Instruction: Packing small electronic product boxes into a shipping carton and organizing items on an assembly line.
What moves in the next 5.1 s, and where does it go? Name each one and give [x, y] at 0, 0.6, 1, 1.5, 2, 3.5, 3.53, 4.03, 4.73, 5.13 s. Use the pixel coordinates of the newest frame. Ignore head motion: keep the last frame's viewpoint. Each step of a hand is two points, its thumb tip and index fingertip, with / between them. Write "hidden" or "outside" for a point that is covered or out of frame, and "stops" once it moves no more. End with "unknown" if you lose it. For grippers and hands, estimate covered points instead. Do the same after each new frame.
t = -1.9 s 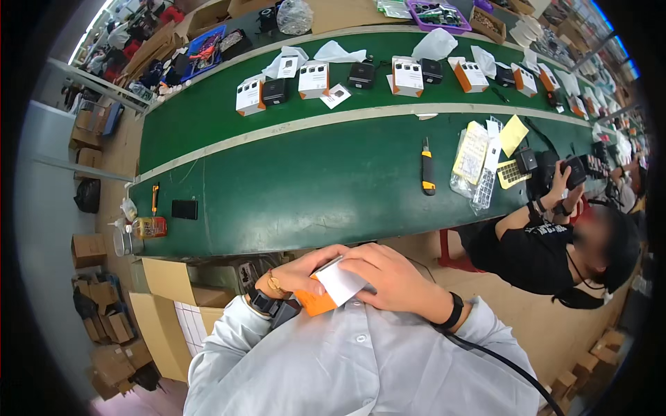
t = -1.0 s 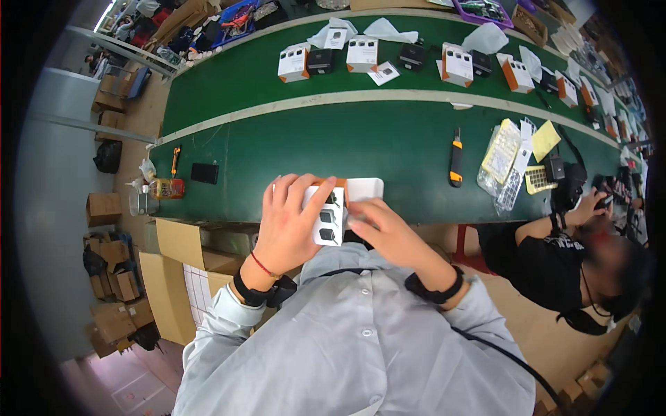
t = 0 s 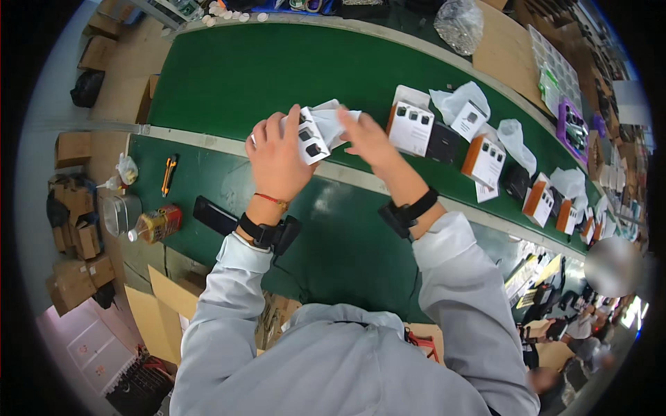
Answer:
opened white and orange product box: [297, 136] [261, 113] [259, 96] [315, 124] stops
white plastic wrapping bag: [331, 123] [348, 94] [354, 91] [414, 42] [372, 64] stops
large cardboard shipping carton: [164, 317] [164, 317] [164, 317] [164, 317] [164, 317] [184, 328] [184, 329] [176, 336] [167, 317] [167, 317]
left hand: [310, 157]/[296, 110] [258, 120]/[274, 86] [272, 114]/[256, 74] [304, 131]/[275, 107] [296, 257]/[297, 248] [225, 331]/[215, 332] [224, 331]/[215, 332] [219, 343]/[218, 336] [180, 283]/[167, 278] [178, 281]/[168, 277]
right hand: [338, 112]/[339, 126] [365, 69]/[380, 60] [350, 120]/[354, 118] [429, 68]/[435, 62] [374, 213]/[361, 225] [278, 362]/[266, 353] [269, 359]/[257, 351] [215, 322]/[211, 315] [214, 297]/[241, 296] [205, 295]/[230, 295]

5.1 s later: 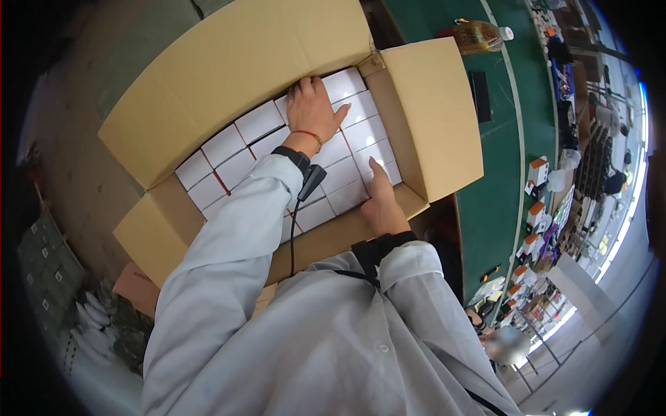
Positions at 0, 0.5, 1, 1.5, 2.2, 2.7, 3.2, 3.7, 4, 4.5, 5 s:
block of ten white and orange boxes: [349, 140] [351, 143] [346, 144] [346, 142] [330, 142] [341, 126] [353, 124] [353, 115] [354, 103] [413, 111] [509, 209]
left hand: [343, 104]/[317, 79] [341, 90]/[315, 81] [336, 90]/[311, 86] [349, 90]/[312, 76] [321, 73]/[286, 62] [341, 64]/[307, 63] [340, 56]/[309, 59] [334, 41]/[306, 35] [337, 22]/[304, 20] [400, 7]/outside [527, 151]/[509, 138]
right hand: [367, 158]/[366, 175] [380, 154]/[377, 171] [376, 155]/[368, 175] [387, 157]/[372, 173] [380, 160]/[374, 156] [384, 153]/[376, 148] [392, 169]/[387, 158] [388, 165]/[386, 151] [385, 158]/[383, 153] [431, 186]/[427, 160] [509, 244]/[497, 233]

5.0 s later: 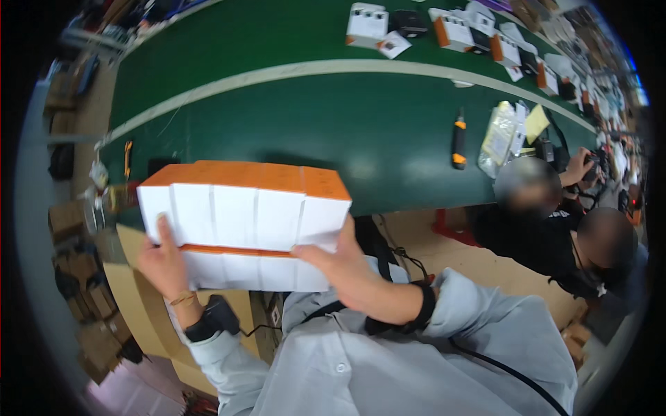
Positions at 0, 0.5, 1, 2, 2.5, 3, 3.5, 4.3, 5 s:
block of ten white and orange boxes: [248, 227] [388, 113] [380, 108] [422, 152] stops
row of five white and orange boxes: hidden hidden hidden [221, 308] [231, 293] [230, 295] [231, 296] [236, 301] [214, 333]
row of five white and orange boxes: hidden hidden hidden [224, 333] [234, 320] [233, 321] [233, 325] [236, 329] [226, 366]
left hand: [161, 220]/[163, 231] [336, 94]/[322, 123] [321, 87]/[308, 110] [205, 338]/[198, 333] [203, 319]/[189, 316] [201, 312]/[190, 311] [198, 314]/[189, 308] [198, 312]/[194, 311] [180, 354]/[179, 352]
right hand: [294, 251]/[328, 209] [434, 81]/[432, 100] [428, 76]/[435, 99] [228, 340]/[243, 329] [242, 317]/[257, 314] [244, 316]/[261, 315] [246, 309]/[259, 308] [245, 315]/[260, 304] [234, 357]/[246, 338]

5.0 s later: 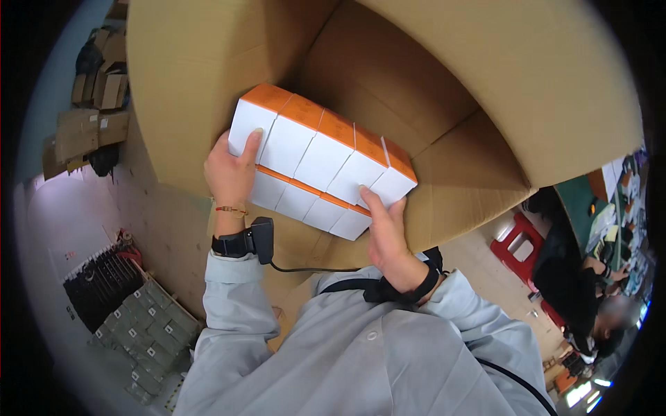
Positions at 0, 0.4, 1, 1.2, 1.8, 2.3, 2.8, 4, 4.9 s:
row of five white and orange boxes: [325, 149] [322, 160] [313, 175] [314, 170] [294, 170] [352, 79] [337, 94] [321, 107] [356, 94]
row of five white and orange boxes: [302, 203] [301, 222] [295, 236] [294, 233] [279, 243] [346, 121] stops
left hand: [258, 133]/[244, 136] [255, 121]/[236, 131] [245, 146]/[222, 153] [248, 145]/[225, 149] [225, 149]/[209, 162] [310, 69]/[277, 60] [278, 80]/[272, 69] [250, 109]/[237, 98] [211, 162]/[198, 127]
right hand: [363, 191]/[386, 180] [366, 209]/[379, 198] [371, 223]/[380, 204] [373, 224]/[379, 203] [352, 206]/[371, 181] [376, 68]/[379, 70] [359, 94]/[378, 101] [369, 133]/[402, 120] [417, 217]/[500, 141]

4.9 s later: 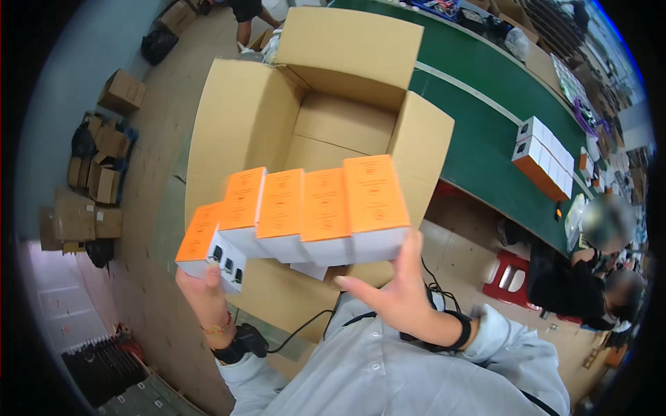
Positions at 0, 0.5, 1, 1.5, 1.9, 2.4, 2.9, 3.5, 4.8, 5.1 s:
row of five white and orange boxes: [291, 216] [515, 233] [534, 195] [540, 189] [540, 189] [540, 189] [540, 189] hidden hidden hidden
row of five white and orange boxes: [302, 226] [302, 226] [302, 226] [302, 226] [302, 226] [284, 224] [300, 180] [302, 191] [307, 181] [304, 183]
left hand: [215, 265]/[200, 242] [482, 233]/[461, 208] [523, 175]/[505, 171] [529, 184]/[520, 172] [275, 255]/[259, 251] [301, 235]/[261, 221] [323, 184]/[281, 170] [331, 257]/[288, 235] [299, 198]/[265, 185] [296, 201]/[267, 187]
right hand: [346, 282]/[395, 215] [524, 274]/[545, 256] [546, 213]/[548, 208] [549, 223]/[564, 217] [467, 253]/[463, 235] [268, 220]/[270, 188] [306, 167]/[307, 135] [315, 171]/[318, 143] [313, 160]/[306, 126] [321, 154]/[306, 113]

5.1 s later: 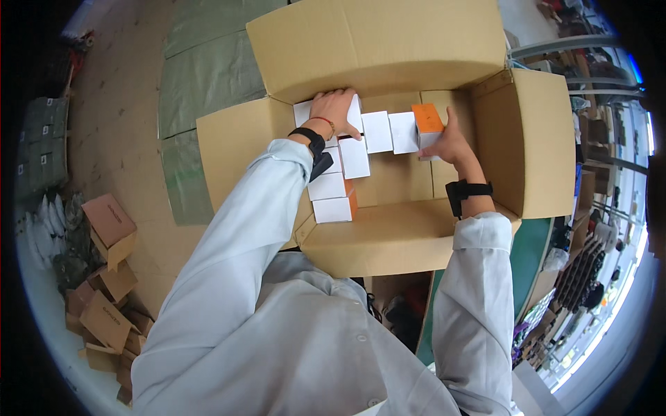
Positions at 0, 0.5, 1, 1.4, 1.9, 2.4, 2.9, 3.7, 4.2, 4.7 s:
row of five white and orange boxes: [378, 132] [381, 132] [380, 133] [383, 109] [396, 105] [400, 105] [411, 106] [414, 109] [448, 194] [393, 348]
left hand: [356, 134]/[353, 92] [361, 136]/[356, 89] [347, 131]/[356, 95] [361, 176]/[365, 138] [454, 167]/[448, 92] [371, 136]/[338, 108] [384, 141]/[368, 111] [375, 108]/[364, 109] [345, 178]/[342, 151] [368, 338]/[388, 309]
right hand: [420, 140]/[453, 106] [423, 129]/[445, 114] [395, 156]/[381, 112] [387, 130]/[380, 96] [436, 143]/[453, 111] [438, 111]/[446, 99] [445, 104]/[459, 97] [450, 106]/[453, 97] [495, 248]/[528, 219] [394, 376]/[408, 370]

